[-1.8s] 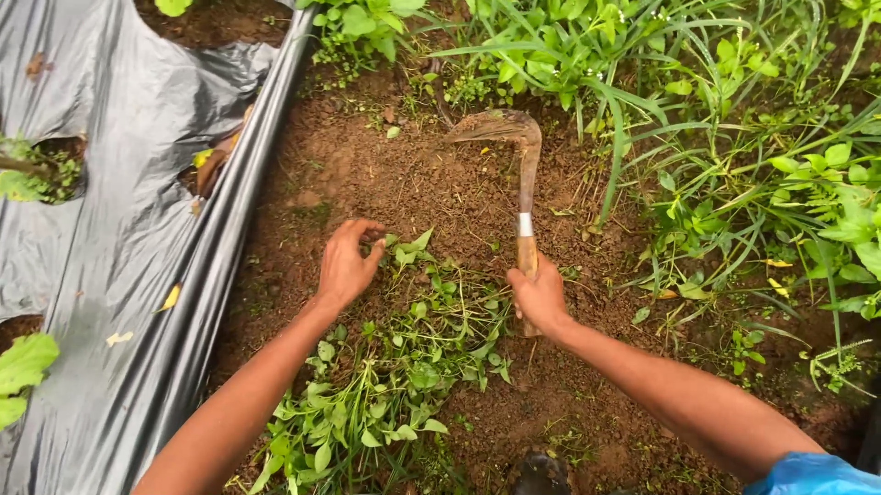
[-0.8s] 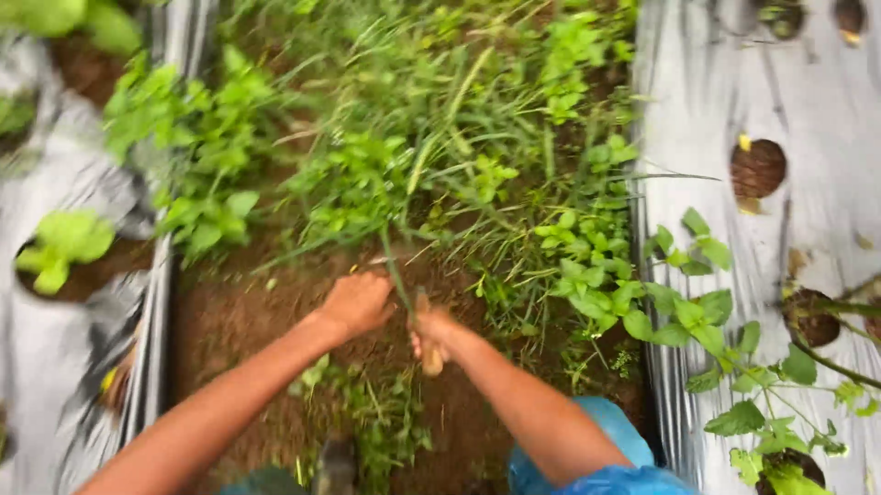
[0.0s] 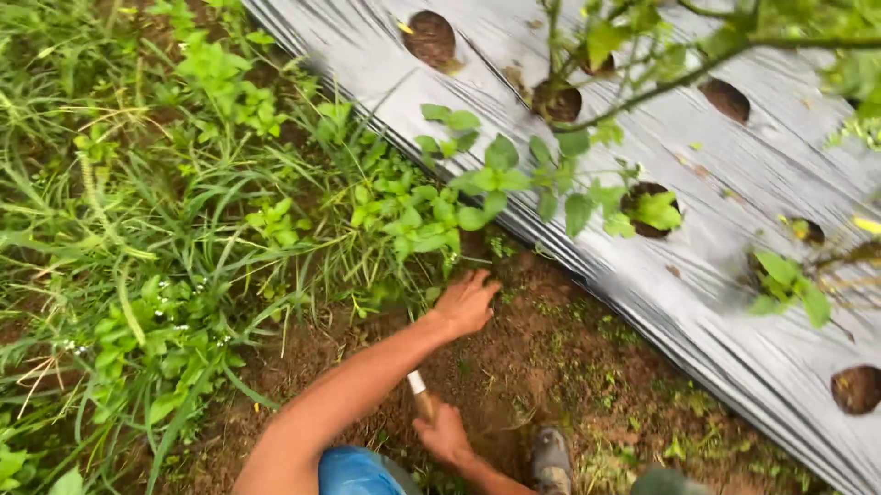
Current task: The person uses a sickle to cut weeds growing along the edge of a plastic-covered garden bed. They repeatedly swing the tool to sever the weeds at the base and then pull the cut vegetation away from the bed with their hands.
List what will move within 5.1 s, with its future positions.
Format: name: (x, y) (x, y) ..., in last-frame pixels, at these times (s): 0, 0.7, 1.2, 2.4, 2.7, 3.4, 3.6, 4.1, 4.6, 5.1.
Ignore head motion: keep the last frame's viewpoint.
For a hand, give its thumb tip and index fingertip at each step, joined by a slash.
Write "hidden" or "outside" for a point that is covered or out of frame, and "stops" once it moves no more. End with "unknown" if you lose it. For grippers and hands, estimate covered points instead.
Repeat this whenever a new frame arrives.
sickle with wooden handle: (414, 377) (502, 352) (473, 337) (471, 342) (489, 343) (475, 349) (482, 349) (481, 338) (476, 338) (431, 356)
left hand: (485, 315)/(501, 286) (421, 273)/(423, 261) (414, 285)/(420, 289) (417, 288)/(421, 290) (421, 288)/(420, 289) (388, 303)/(403, 297) (389, 306)/(392, 306) (340, 308)/(342, 310) (294, 335)/(293, 341) (241, 384)/(240, 384)
right hand: (416, 421)/(423, 407) (465, 407)/(468, 398) (442, 391)/(448, 379) (444, 399)/(451, 382) (453, 395)/(459, 382) (442, 401)/(445, 397) (444, 399)/(447, 390) (434, 390)/(441, 376) (431, 388)/(437, 373) (401, 418)/(407, 403)

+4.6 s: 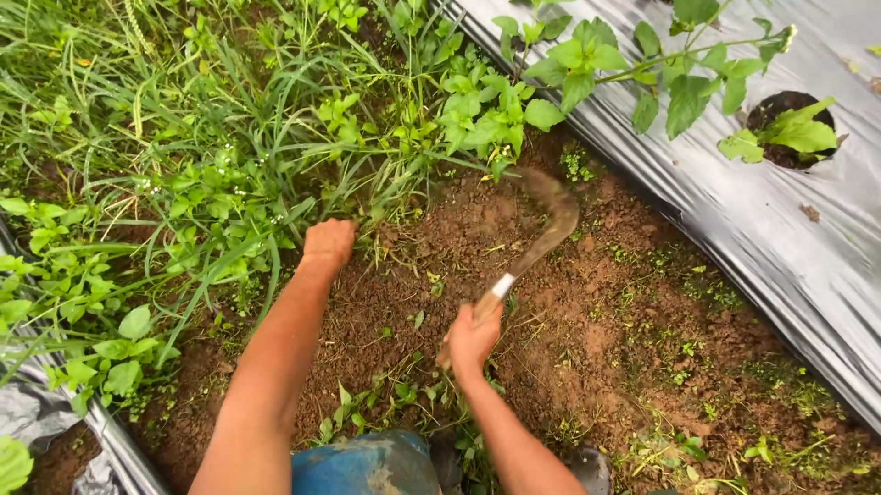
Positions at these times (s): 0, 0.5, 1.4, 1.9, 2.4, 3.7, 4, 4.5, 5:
sickle with wooden handle: (523, 265) (472, 281) (465, 298) (484, 286) (484, 285) (502, 267) (504, 270) (501, 275) (535, 268)
left hand: (343, 240)/(342, 247) (291, 277)/(290, 278) (396, 265)/(380, 223) (356, 261)/(379, 226) (359, 252)/(379, 232) (408, 231)/(401, 254) (406, 239)/(406, 254) (427, 256)/(404, 263) (460, 231)/(476, 206)
right hand: (465, 308)/(475, 295) (431, 335)/(440, 323) (431, 356)/(435, 347) (442, 339)/(450, 332) (442, 339)/(451, 323) (455, 320)/(460, 315) (457, 321)/(463, 314) (456, 324)/(464, 320) (481, 308)/(486, 303)

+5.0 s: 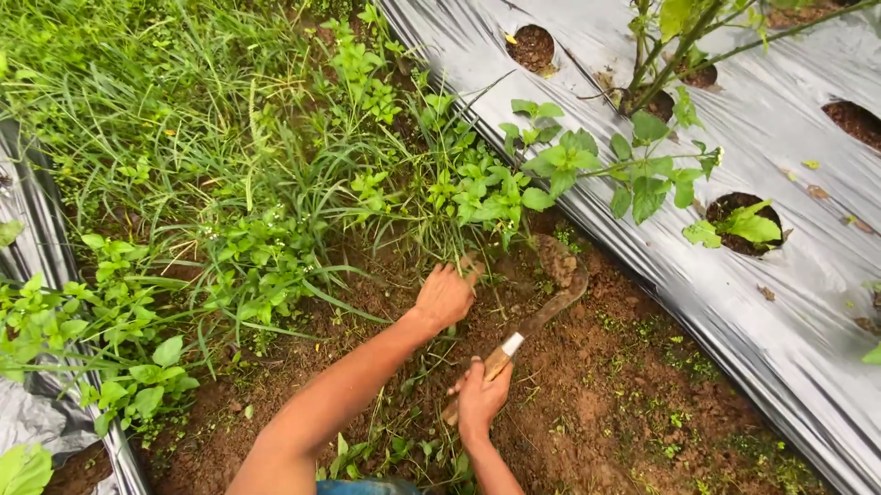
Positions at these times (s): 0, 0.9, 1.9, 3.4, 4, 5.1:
sickle with wooden handle: (530, 327) (461, 333) (466, 280) (467, 271) (478, 272) (459, 272)
bunch of long grassy weeds: hidden (427, 216) (418, 231) stops
left hand: (464, 290)/(480, 268) (403, 261)/(422, 227) (413, 252)/(409, 259) (415, 260)/(413, 265) (414, 260)/(412, 270) (410, 264)/(409, 272)
right hand: (479, 361)/(484, 357) (437, 389)/(440, 379) (448, 310)/(457, 303) (446, 306)/(456, 298) (453, 305)/(465, 297) (438, 315)/(448, 308)

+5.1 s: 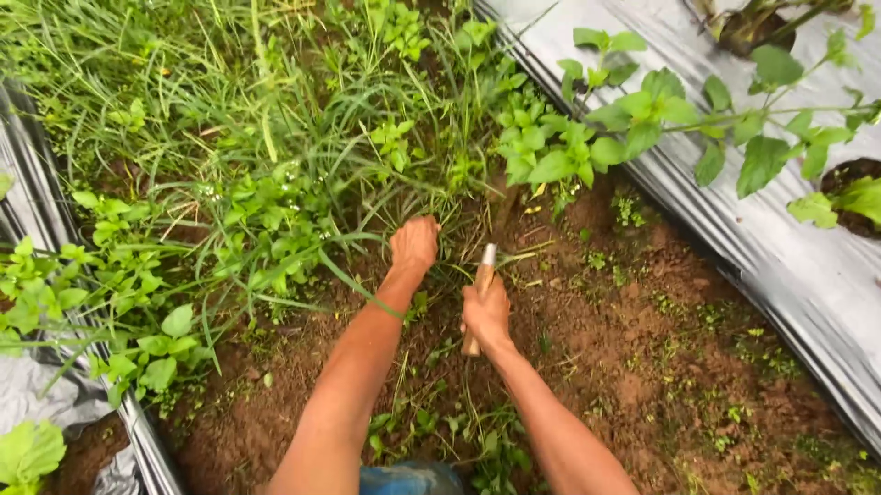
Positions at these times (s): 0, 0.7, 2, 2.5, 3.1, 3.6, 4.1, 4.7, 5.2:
sickle with wooden handle: (493, 242) (490, 255) (478, 308) (472, 307) (488, 253) (456, 285) (474, 220) (477, 238) (544, 278)
bunch of long grassy weeds: (440, 193) (433, 199) (432, 222) (447, 226) (425, 228) (409, 255) (409, 270) (406, 282) (409, 280)
left hand: (435, 228)/(433, 236) (422, 230)/(421, 234) (391, 254)/(401, 240) (437, 217)/(446, 181) (414, 252)/(415, 248) (414, 294)/(404, 294) (409, 292)/(404, 295) (399, 306)/(398, 309) (392, 304)/(390, 308)
right hand: (468, 291)/(478, 282) (466, 312)/(476, 303) (443, 361)/(457, 347) (441, 359)/(450, 348) (459, 301)/(467, 296) (443, 340)/(448, 330) (457, 286)/(463, 273) (465, 300)/(468, 285) (500, 323)/(512, 313)

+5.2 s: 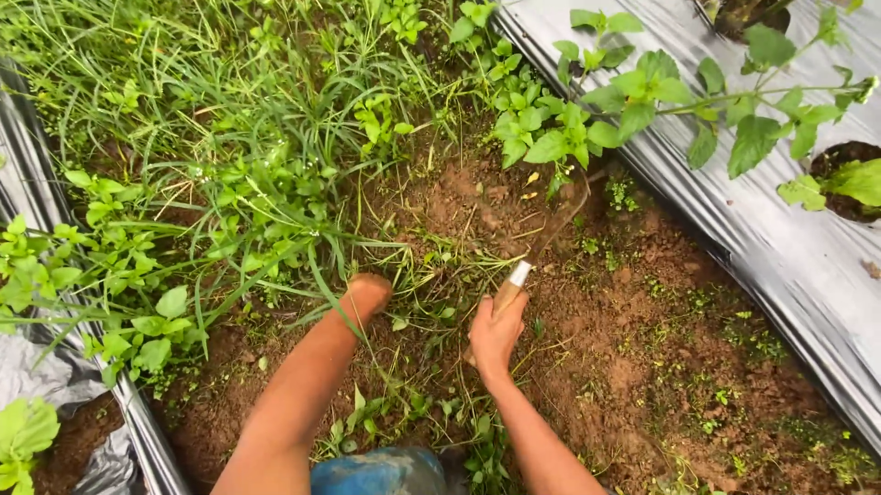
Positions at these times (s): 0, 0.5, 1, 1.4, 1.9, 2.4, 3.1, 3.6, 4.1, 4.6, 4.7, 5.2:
sickle with wooden handle: (533, 256) (540, 260) (523, 258) (466, 295) (475, 304) (485, 289) (488, 302) (486, 315) (485, 314) (611, 234) (651, 239) (701, 344)
bunch of long grassy weeds: (402, 264) (397, 260) (394, 257) (400, 256) (410, 261) (408, 258) (408, 261) (414, 261) (425, 273) (435, 260) stops
left hand: (384, 287)/(382, 292) (378, 282)/(377, 289) (378, 271)/(376, 276) (372, 276)/(369, 278) (426, 235)/(417, 196) (383, 268)/(382, 270) (381, 263)/(381, 264) (385, 268)/(379, 265) (405, 292)/(411, 291) (521, 266)/(513, 237) (537, 261)/(526, 239) (564, 242)/(585, 227)
right hand: (489, 301)/(502, 291) (490, 301)/(502, 291) (479, 303)/(490, 296) (435, 349)/(440, 343) (440, 358)/(453, 347) (455, 342)/(465, 335) (447, 346)/(456, 336) (446, 362)/(451, 356) (449, 364)/(453, 363) (576, 280)/(584, 270) (624, 301)/(640, 288) (692, 401)/(694, 394)

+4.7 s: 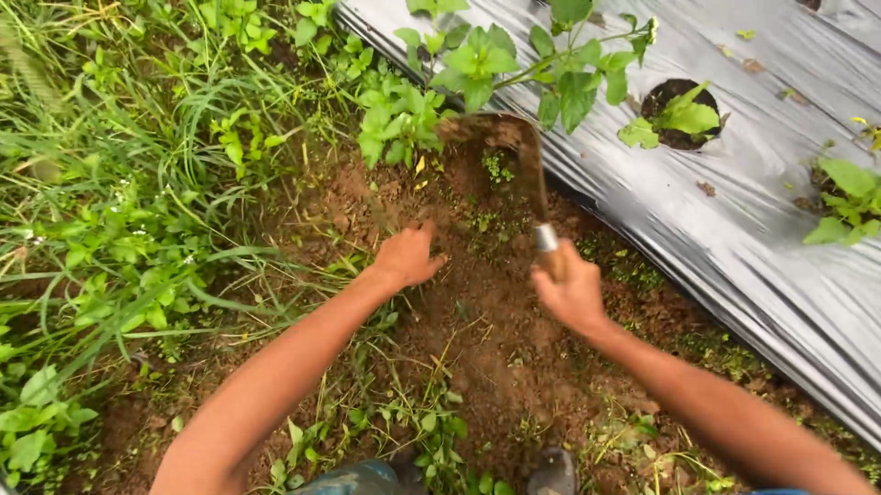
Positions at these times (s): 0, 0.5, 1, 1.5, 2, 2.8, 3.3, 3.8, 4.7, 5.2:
sickle with wooden handle: (538, 209) (608, 292) (607, 294) (607, 293) (574, 288) (535, 273) (533, 272) (533, 271) (561, 290) (571, 288)
left hand: (441, 254)/(428, 234) (467, 228)/(483, 209) (516, 230)/(495, 208) (484, 233)/(494, 236) (485, 223)/(478, 199) (484, 222)/(481, 207) (469, 225)/(464, 208) (455, 225)/(451, 210) (530, 235)/(534, 224) (540, 239)/(559, 224)
right hand: (528, 272)/(538, 256) (610, 347)/(612, 339) (608, 344)/(612, 340) (608, 343)/(612, 339) (583, 340)/(584, 331) (560, 325)/(561, 315) (559, 325)/(558, 314) (558, 326)/(558, 313) (566, 320)/(564, 323) (577, 314)/(580, 313)

